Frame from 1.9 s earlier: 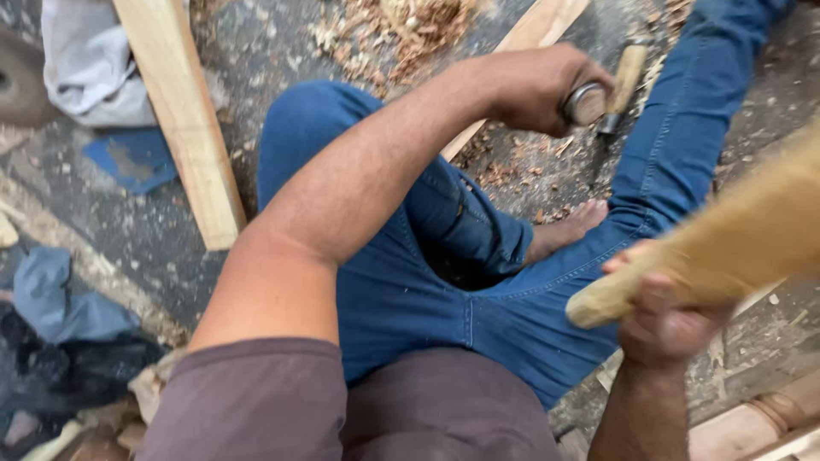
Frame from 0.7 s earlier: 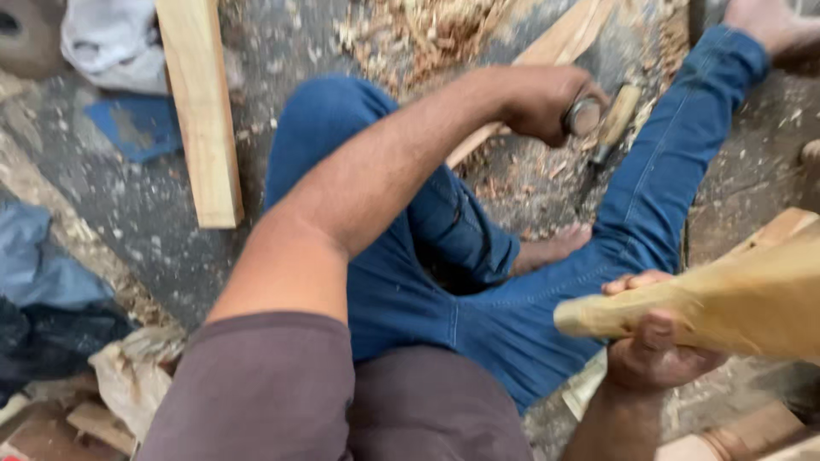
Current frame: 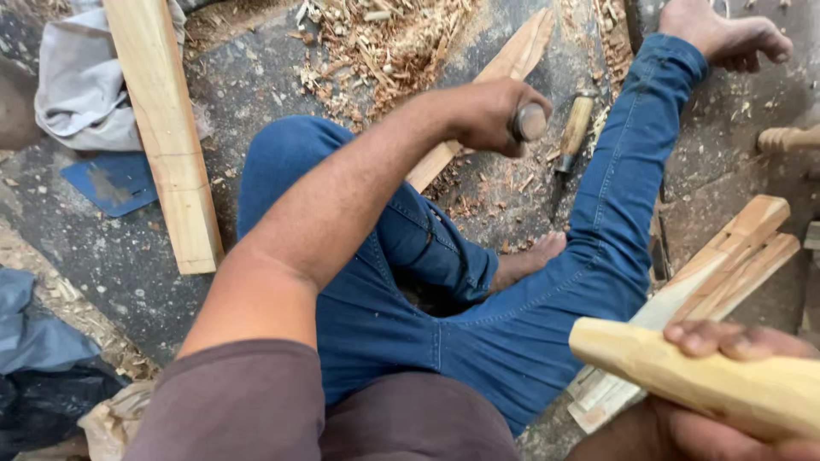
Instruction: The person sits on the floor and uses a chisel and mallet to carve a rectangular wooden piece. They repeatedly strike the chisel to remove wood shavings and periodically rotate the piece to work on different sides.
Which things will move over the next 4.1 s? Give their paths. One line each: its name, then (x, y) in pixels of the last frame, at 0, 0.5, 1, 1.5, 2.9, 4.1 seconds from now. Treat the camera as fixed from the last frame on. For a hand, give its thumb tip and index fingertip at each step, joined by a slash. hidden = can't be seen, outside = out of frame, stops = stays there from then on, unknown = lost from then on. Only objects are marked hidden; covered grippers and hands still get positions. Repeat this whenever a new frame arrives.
pale wooden club mallet: (717, 382) (720, 303) (567, 236) (536, 244) (519, 253) (490, 248)
wide chisel with dark handle: (523, 124) (517, 119) (496, 104) (472, 73) (482, 91) (433, 21)
left hand: (519, 155)/(551, 110) (508, 153)/(525, 129) (521, 122)/(506, 110) (510, 82)/(509, 62) (504, 88)/(499, 67) (477, 47)/(494, 23)
right hand: (792, 433)/(722, 355) (576, 271)/(593, 248) (543, 255)/(534, 248) (526, 250)/(515, 250) (510, 249)/(501, 251) (494, 244)/(523, 219)

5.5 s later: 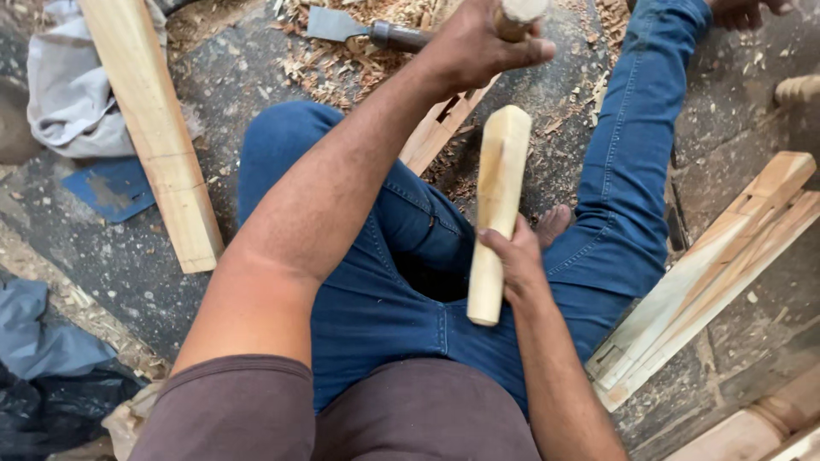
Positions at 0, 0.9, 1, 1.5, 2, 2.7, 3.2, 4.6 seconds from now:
pale wooden club mallet: (497, 211) (710, 223) (706, 299) (553, 206) (522, 218) (722, 265) (558, 213) (529, 200)
narrow chisel with light wooden handle: (493, 45) (474, 56) (495, 101) (533, 31) (534, 44) (520, 100) (456, 154) (553, 81)
left hand: (554, 49)/(543, 20) (507, 94)/(514, 68) (500, 107)/(511, 82) (554, 63)/(549, 35) (563, 38)/(551, 9) (512, 123)/(522, 105) (488, 149)/(497, 125) (560, 89)/(562, 65)
right hand: (480, 231)/(491, 209) (582, 271)/(588, 249) (577, 252)/(591, 229) (536, 224)/(513, 229) (511, 205)/(492, 217) (615, 301)/(665, 257) (524, 246)/(524, 231) (512, 214)/(504, 215)

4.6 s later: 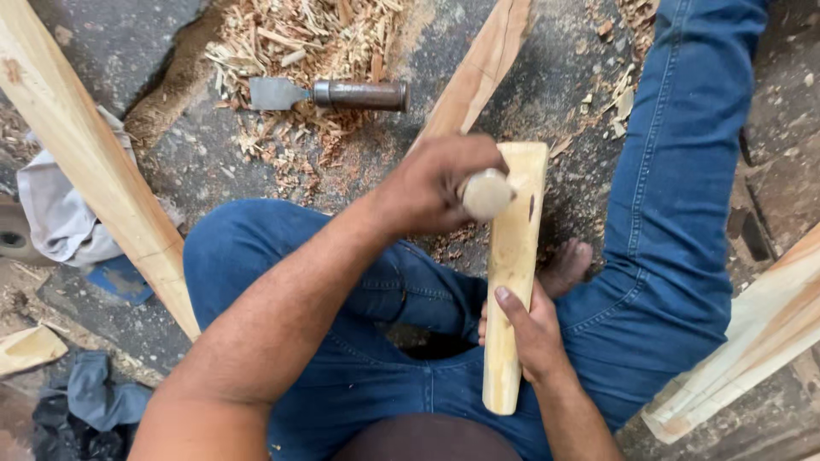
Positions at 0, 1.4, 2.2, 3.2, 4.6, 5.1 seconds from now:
pale wooden club mallet: (512, 275) (680, 233) (568, 266) outside stops
narrow chisel with light wooden handle: (471, 192) (431, 228) (352, 377) (526, 168) (641, 179) (457, 247)
short wooden piece with rectangular mortise: (461, 102) (461, 102) (461, 102) (438, 16) (399, 69) (443, 257)
left hand: (512, 163)/(506, 136) (478, 203)/(459, 189) (443, 287)/(416, 283) (406, 174)/(372, 140) (360, 149)/(323, 119) (449, 204)/(419, 136)
right hand: (503, 282)/(500, 275) (609, 320)/(614, 282) (529, 230)/(549, 212) (494, 183)/(491, 164) (537, 168)/(542, 161) (430, 270)/(448, 213)

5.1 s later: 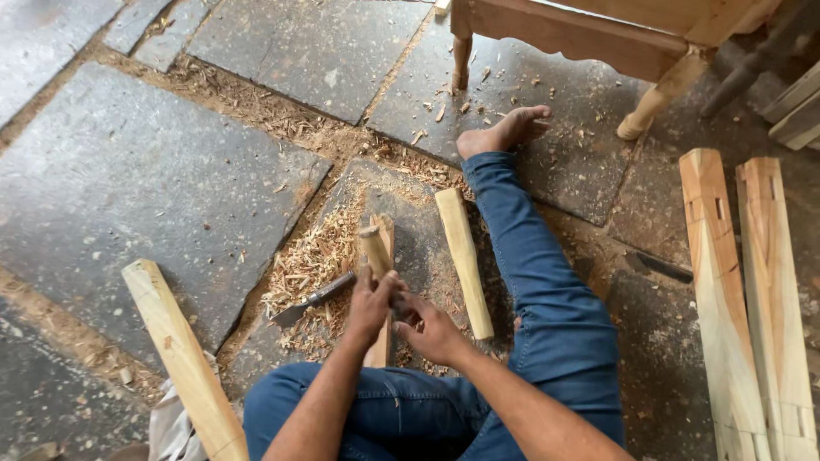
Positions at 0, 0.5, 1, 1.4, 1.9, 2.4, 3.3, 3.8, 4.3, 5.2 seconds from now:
pale wooden club mallet: (464, 262) (467, 240) (467, 229) (629, 325) (607, 376) (601, 379) (591, 365) (450, 327) (488, 302) (446, 304)
wide chisel with dark handle: (315, 298) (315, 298) (298, 275) (275, 263) (334, 273) (384, 308) (388, 316) (387, 323) (381, 314) (385, 303)
narrow chisel with light wooden handle: (387, 275) (307, 245) (316, 282) stops
left hand: (388, 268)/(374, 252) (324, 254)/(323, 229) (333, 253)/(338, 239) (319, 253)/(309, 252) (381, 279)/(367, 275) (430, 316)/(415, 304) (429, 326)/(424, 311) (428, 331)/(427, 314) (420, 327)/(425, 298) (423, 325)/(425, 304)
right hand: (400, 319)/(404, 286) (461, 270)/(479, 231) (459, 259)/(481, 232) (616, 436)/(610, 399) (601, 429)/(613, 419) (600, 437)/(609, 423) (539, 419)/(564, 391) (485, 389)/(497, 353) (467, 373)/(483, 330) (478, 378)/(488, 340)

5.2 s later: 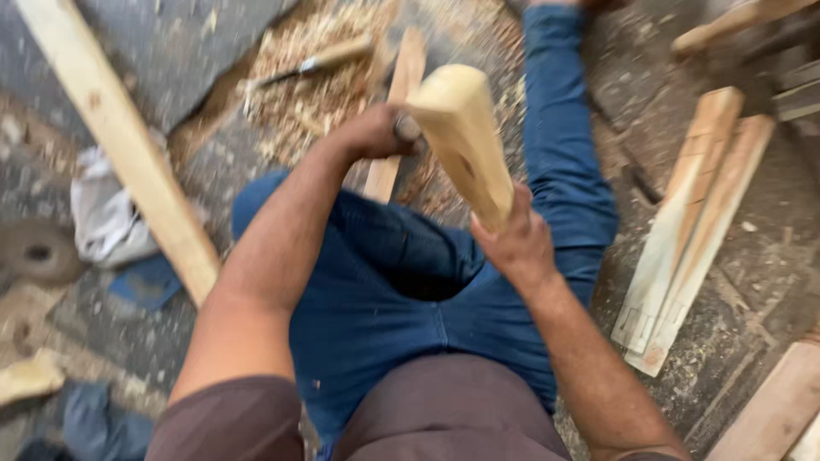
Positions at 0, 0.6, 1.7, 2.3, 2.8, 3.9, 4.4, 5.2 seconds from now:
pale wooden club mallet: (468, 147) (565, 153) (498, 137) (561, 142) (577, 176) (495, 84) (434, 149) (574, 103)
wide chisel with dark handle: (405, 128) (384, 132) (415, 136) (438, 125) (440, 127) (415, 133) (389, 150) (367, 127)
left hand: (417, 167)/(422, 146) (418, 130)/(403, 117) (431, 149)/(428, 129) (439, 140)/(433, 120) (438, 142)/(441, 114) (415, 158)/(411, 138) (403, 156)/(399, 128) (387, 139)/(377, 125)
right hand: (473, 225)/(500, 192) (496, 230)/(508, 195) (481, 202)/(510, 170) (518, 199)/(572, 146) (549, 205)/(609, 147) (441, 177)/(476, 134) (439, 204)/(459, 152) (507, 219)/(519, 178)

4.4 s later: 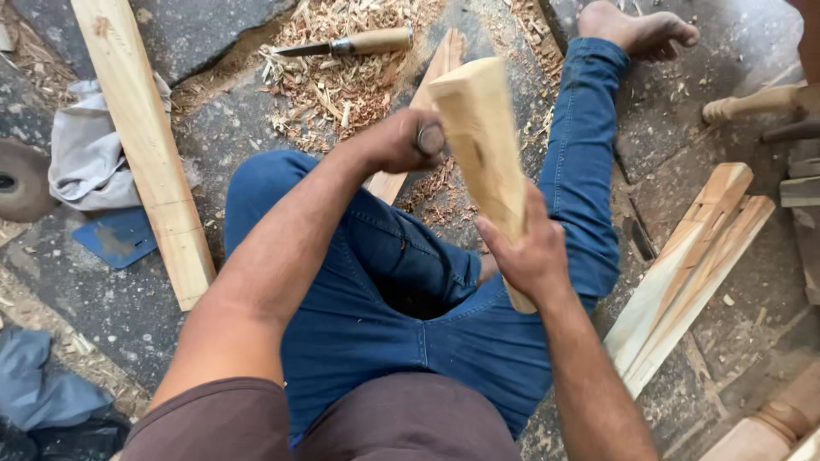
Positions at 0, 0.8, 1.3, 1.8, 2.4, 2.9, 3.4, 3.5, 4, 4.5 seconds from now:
pale wooden club mallet: (493, 166) (674, 182) (573, 186) (494, 234) (471, 251) (465, 223) (467, 220) (466, 218) (470, 219) (673, 155)
wide chisel with dark handle: (425, 141) (412, 110) (421, 120) (407, 174) (329, 93) (312, 72) stops
narrow chisel with light wooden handle: (343, 46) (343, 46) (343, 46) (343, 46) (343, 46) outside outside outside (438, 7) (461, 92)
left hand: (448, 157)/(452, 126) (440, 135)/(435, 117) (434, 148)/(444, 118) (436, 167)/(441, 144) (377, 96)/(384, 66) (383, 30)/outside outside outside (447, 61)/(435, 58) (475, 124)/(464, 114)
right hand: (481, 223)/(518, 178) (570, 274)/(582, 231) (478, 240)/(511, 210) (482, 251)/(490, 235) (473, 232)/(453, 243) (466, 217)/(450, 231) (458, 221)/(449, 232) (457, 220)/(448, 233) (463, 220)/(454, 231) (592, 155)/(621, 100)

